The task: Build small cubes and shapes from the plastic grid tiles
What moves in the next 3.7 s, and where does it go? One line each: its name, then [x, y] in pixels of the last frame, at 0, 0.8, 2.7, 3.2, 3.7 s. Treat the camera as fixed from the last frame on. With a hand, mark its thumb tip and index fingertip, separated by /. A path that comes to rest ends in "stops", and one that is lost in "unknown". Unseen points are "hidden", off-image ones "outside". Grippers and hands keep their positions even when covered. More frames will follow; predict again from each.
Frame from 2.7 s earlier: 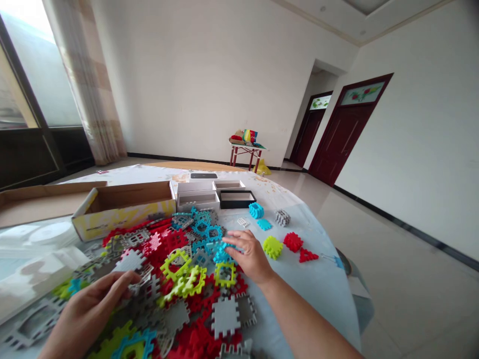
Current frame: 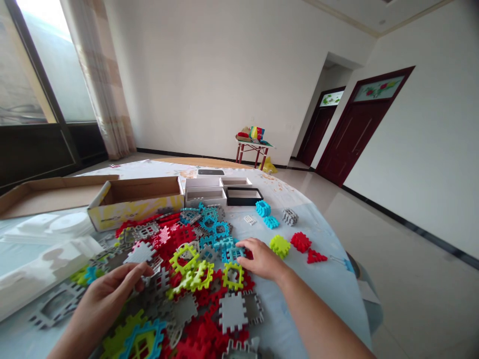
blue square frame tile: [232, 250] [236, 252] [271, 220] stops
left hand: [148, 270]/[152, 274] [147, 270]/[151, 274] [143, 268]/[146, 271] stops
right hand: [240, 261]/[235, 247] [236, 256]/[235, 241] [270, 224]/[274, 217] [211, 241]/[204, 239] [204, 258]/[194, 257]

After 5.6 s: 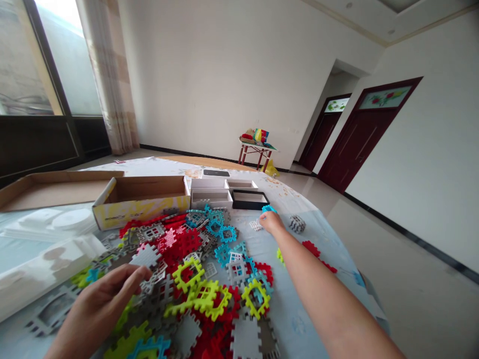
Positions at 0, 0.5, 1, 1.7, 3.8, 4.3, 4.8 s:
lime green arched frame tile: [189, 274] [189, 274] [189, 274] [189, 274] [189, 274] [236, 238] [240, 254]
right hand: [262, 222]/[259, 221] [252, 225]/[256, 220] [249, 223]/[247, 216] [197, 265]/[184, 259] [259, 229]/[253, 223] [237, 236]/[239, 226] [236, 266]/[237, 236]

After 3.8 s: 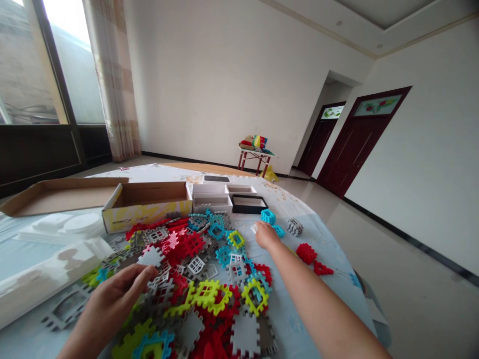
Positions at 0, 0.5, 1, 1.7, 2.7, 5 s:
lime green arched frame tile: [236, 239] [237, 239] [238, 252] [288, 254] [293, 254] hidden
lime green square frame tile: [254, 296] [254, 296] [254, 296] [254, 296] [258, 278] [290, 252]
right hand: [259, 233]/[253, 227] [238, 238]/[239, 229] [237, 266]/[237, 238] [287, 251]/[290, 236] [260, 302]/[254, 267] [257, 295]/[253, 256]

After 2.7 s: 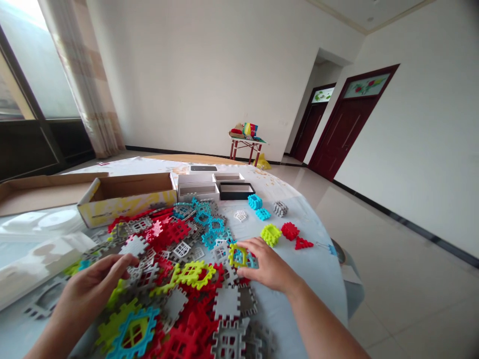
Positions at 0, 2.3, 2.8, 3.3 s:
lime green square frame tile: [239, 256] [271, 231] stops
red square frame tile: hidden [237, 258] [291, 228] [288, 228]
right hand: [240, 276]/[234, 248] [236, 270]/[233, 237] [291, 224]/[298, 217] [281, 223]/[280, 214]

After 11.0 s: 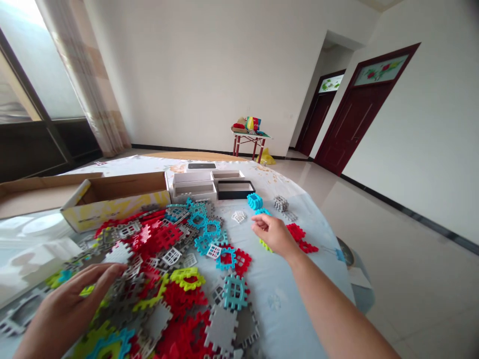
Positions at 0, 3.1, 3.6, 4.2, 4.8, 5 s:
blue square frame tile: [226, 258] [240, 262] [265, 212] [258, 213] stops
red window grid tile: [241, 262] [241, 262] [241, 262] [241, 262] [230, 258] [230, 260]
right hand: [254, 227]/[251, 220] [241, 276]/[235, 254] [264, 212]/[268, 203] [252, 216]/[252, 207] [229, 263]/[225, 248] [232, 268]/[222, 257]

